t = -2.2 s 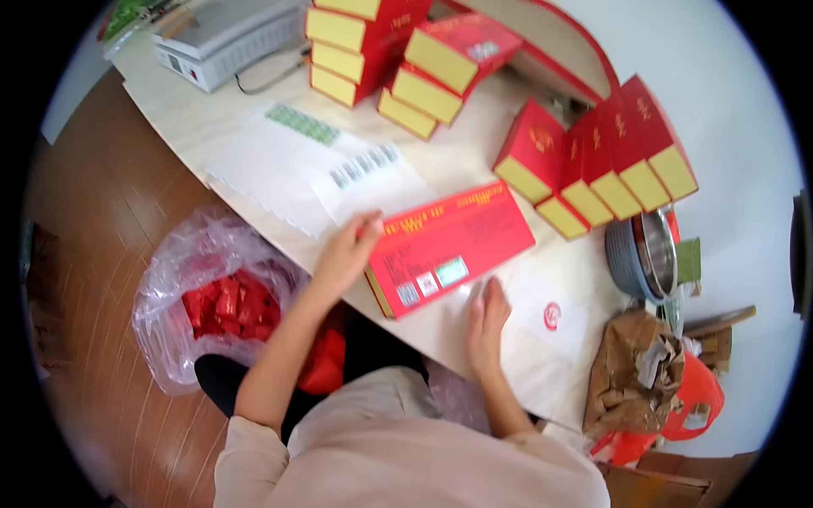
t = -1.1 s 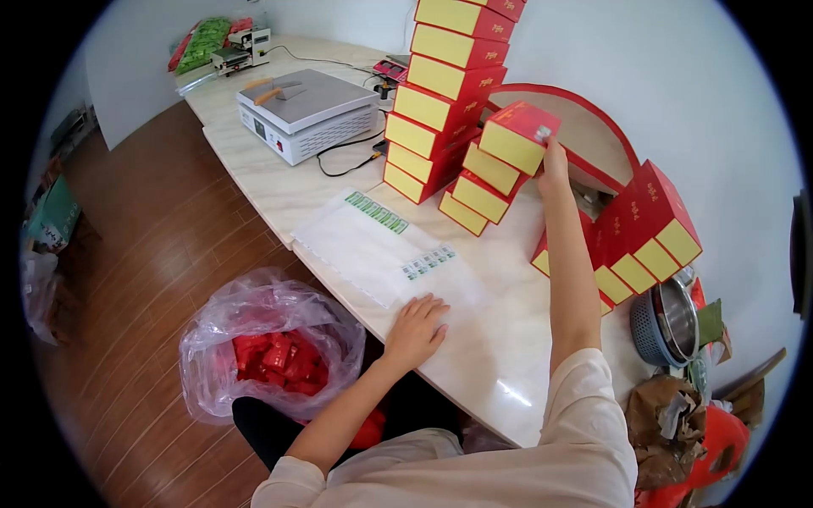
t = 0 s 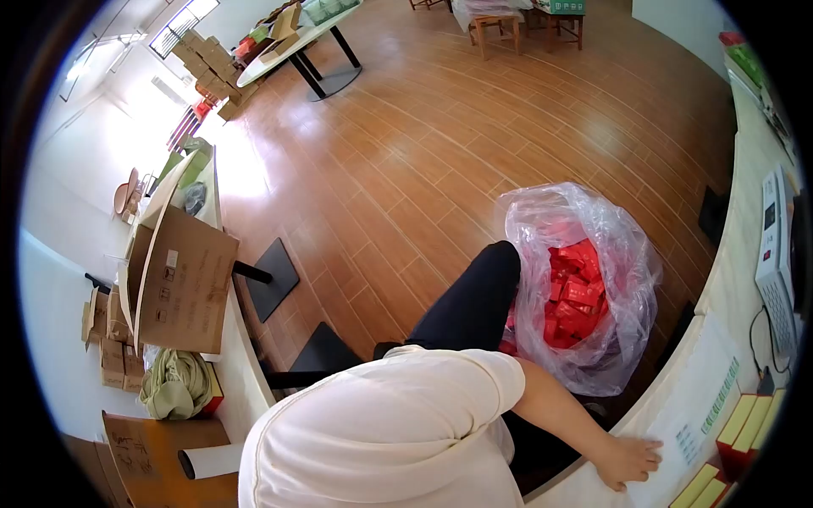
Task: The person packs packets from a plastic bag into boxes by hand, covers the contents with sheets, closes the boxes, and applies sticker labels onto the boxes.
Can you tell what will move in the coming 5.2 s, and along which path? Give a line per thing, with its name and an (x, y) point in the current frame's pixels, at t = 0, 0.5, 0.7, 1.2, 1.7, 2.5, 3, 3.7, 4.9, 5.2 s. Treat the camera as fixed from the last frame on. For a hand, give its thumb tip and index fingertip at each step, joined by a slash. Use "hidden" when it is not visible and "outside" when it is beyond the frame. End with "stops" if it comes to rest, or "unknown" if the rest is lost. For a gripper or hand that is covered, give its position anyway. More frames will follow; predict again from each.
red and yellow gift box with hinged lid: hidden hidden hidden outside outside outside outside outside (636, 494) (636, 494)
left hand: (619, 491)/(641, 477) (631, 484)/(651, 467) (629, 485)/(654, 465) (653, 477)/(669, 467) (619, 489)/(623, 486) (624, 484)/(646, 468) outside/(658, 488) (661, 486)/(675, 484) (556, 286)/(561, 282) (530, 300)/(525, 298)
right hand: (716, 470)/(715, 469) (707, 482)/(704, 482) (703, 500)/(699, 501) outside outside outside outside outside (547, 332)/(563, 310) (537, 342)/(547, 325)

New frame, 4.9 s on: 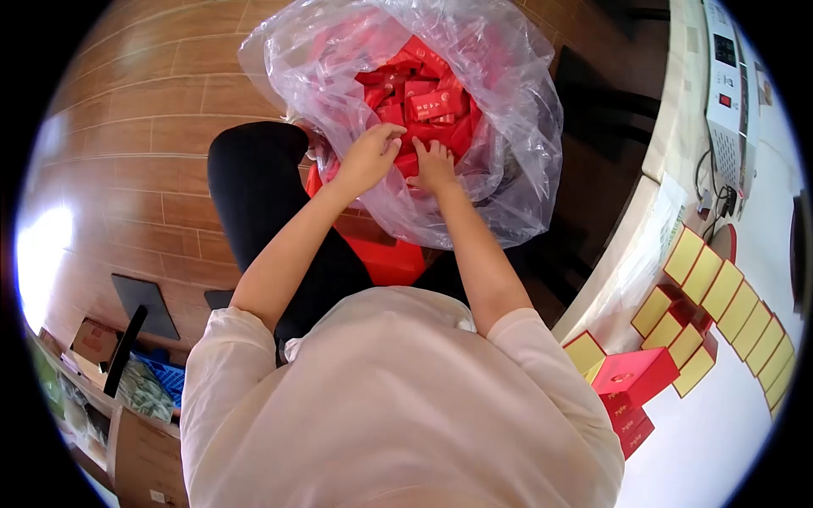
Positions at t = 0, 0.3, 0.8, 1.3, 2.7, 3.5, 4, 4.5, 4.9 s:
bunch of red packets: hidden hidden (454, 151) (468, 188) (503, 215) (416, 299) (409, 310) (415, 286) (425, 293)
left hand: (400, 145)/(404, 131) (368, 163)/(359, 160) (380, 143)/(377, 134) (393, 179)/(417, 167) (404, 302)/(414, 255) (392, 292)/(385, 258) (398, 300)/(404, 271) (387, 284)/(388, 248) (401, 253)/(429, 244)
right hand: (410, 176)/(418, 138) (405, 194)/(404, 162) (460, 153)/(462, 147) (505, 199)/(495, 181) (538, 227)/(527, 218) (450, 299)/(435, 272) (431, 308)/(417, 296) (462, 266)/(460, 243) (423, 323)/(432, 302)

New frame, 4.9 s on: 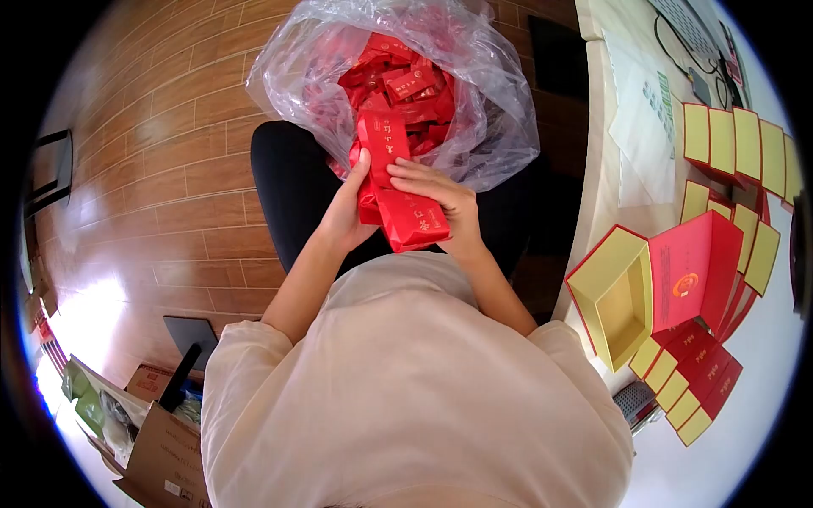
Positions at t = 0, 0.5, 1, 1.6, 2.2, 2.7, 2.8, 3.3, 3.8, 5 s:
bunch of red packets: (395, 185) (421, 199) (419, 228) (650, 328) (629, 308) (636, 311) (635, 310) (624, 299) (630, 260) (630, 260)
left hand: (364, 153)/(398, 154) (395, 188)/(411, 176) (437, 233)/(412, 175) (648, 335)/(679, 279) (661, 290)/(651, 258) (664, 297)/(659, 272) (656, 297)/(655, 271) (641, 280)/(659, 247) (579, 280)/(593, 238) (359, 65)/(368, 66)
right hand: (398, 214)/(394, 180) (450, 195)/(448, 166) (444, 207)/(440, 172) (657, 329)/(677, 289) (657, 287)/(649, 274) (660, 292)/(655, 275) (658, 291)/(654, 274) (647, 280)/(648, 275) (654, 307)/(642, 312) (407, 82)/(435, 72)

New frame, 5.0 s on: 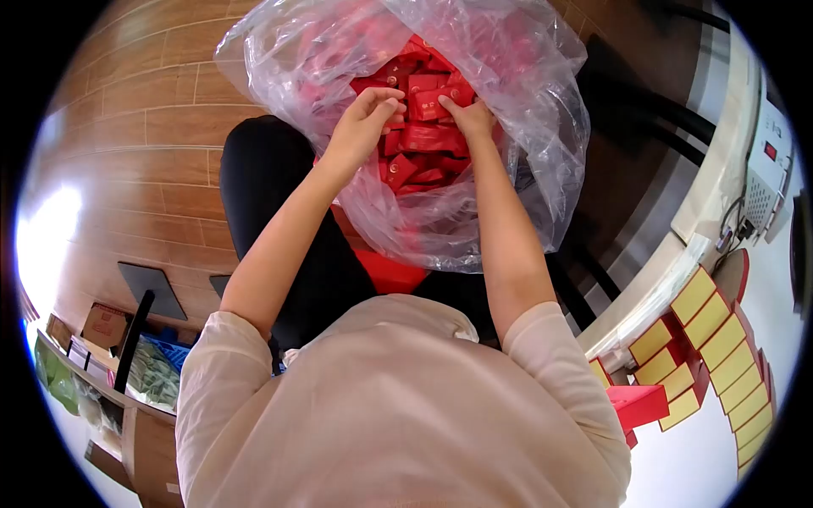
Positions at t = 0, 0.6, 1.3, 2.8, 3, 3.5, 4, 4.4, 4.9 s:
bunch of red packets: (438, 102) (449, 120) (452, 183) (400, 205) (396, 222) (409, 246) (365, 209) (344, 163) (365, 148)
left hand: (392, 98)/(403, 96) (409, 109)/(377, 85) (362, 110)/(376, 97) (420, 180)/(407, 130) (413, 184)/(397, 151) (432, 226)/(417, 192) (380, 205)/(335, 170) (350, 139)/(317, 132) (371, 133)/(350, 125)
right hand: (438, 97)/(475, 88) (460, 120)/(452, 117) (476, 162)/(470, 147) (427, 233)/(431, 225) (420, 267)/(425, 262) (412, 296)/(407, 297) (395, 240)/(407, 242) (431, 143)/(442, 132) (419, 158)/(433, 139)

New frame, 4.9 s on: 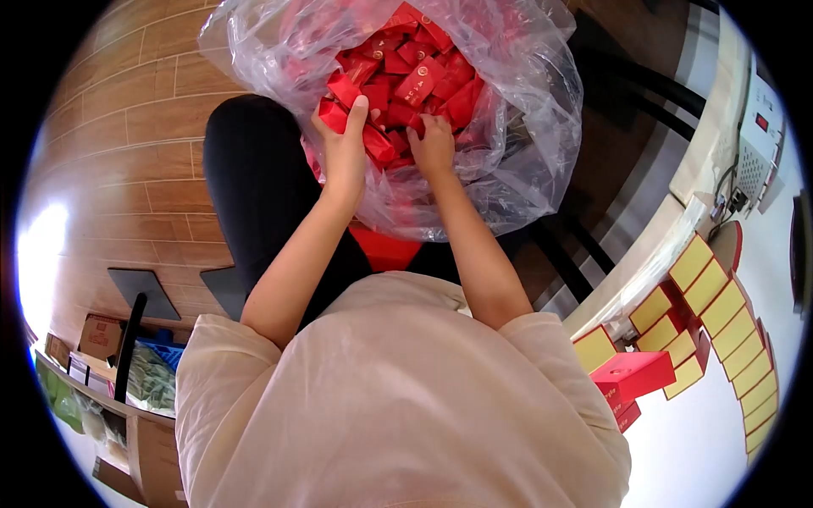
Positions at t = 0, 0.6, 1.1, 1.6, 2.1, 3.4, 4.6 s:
bunch of red packets: (356, 117) (397, 210) (406, 339) (580, 434) (573, 395) stops
left hand: (362, 101)/(338, 96) (413, 195)/(412, 161) (409, 330)/(402, 286) (593, 436)/(613, 409) (593, 394)/(603, 374) (562, 353)/(573, 335) (394, 15)/(409, 16)
right hand: (409, 131)/(422, 111) (444, 232)/(431, 202) (429, 332)/(425, 302) (597, 436)/(611, 419) (594, 392)/(593, 375) (622, 407)/(631, 395) (459, 32)/(499, 11)

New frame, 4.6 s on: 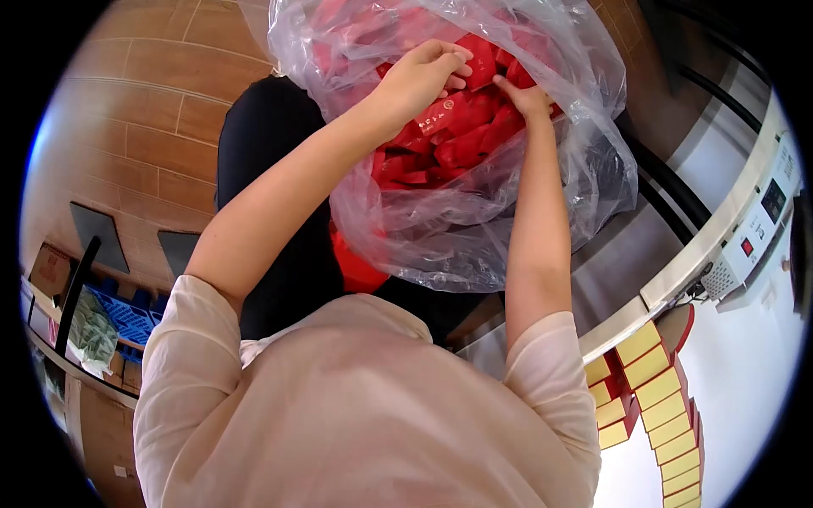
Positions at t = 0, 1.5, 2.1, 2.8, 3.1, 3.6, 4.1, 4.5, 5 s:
bunch of red packets: (480, 66) (427, 271) (391, 325) (368, 300) (380, 291) (377, 240) (383, 194) (382, 188) (397, 237)
left hand: (458, 54)/(469, 58) (381, 194)/(421, 211) (384, 284)/(405, 306) (373, 302)/(380, 275) (383, 296)/(383, 258) (396, 253)/(381, 209) (411, 192)/(369, 156) (408, 184)/(368, 149) (422, 247)/(401, 197)
right hand: (496, 75)/(540, 65) (447, 316)/(465, 287) (432, 341)/(434, 350) (480, 302)/(495, 292) (411, 300)/(416, 266) (388, 246)/(402, 236) (446, 113)/(450, 119) (460, 112)/(456, 111) (426, 223)/(427, 213)

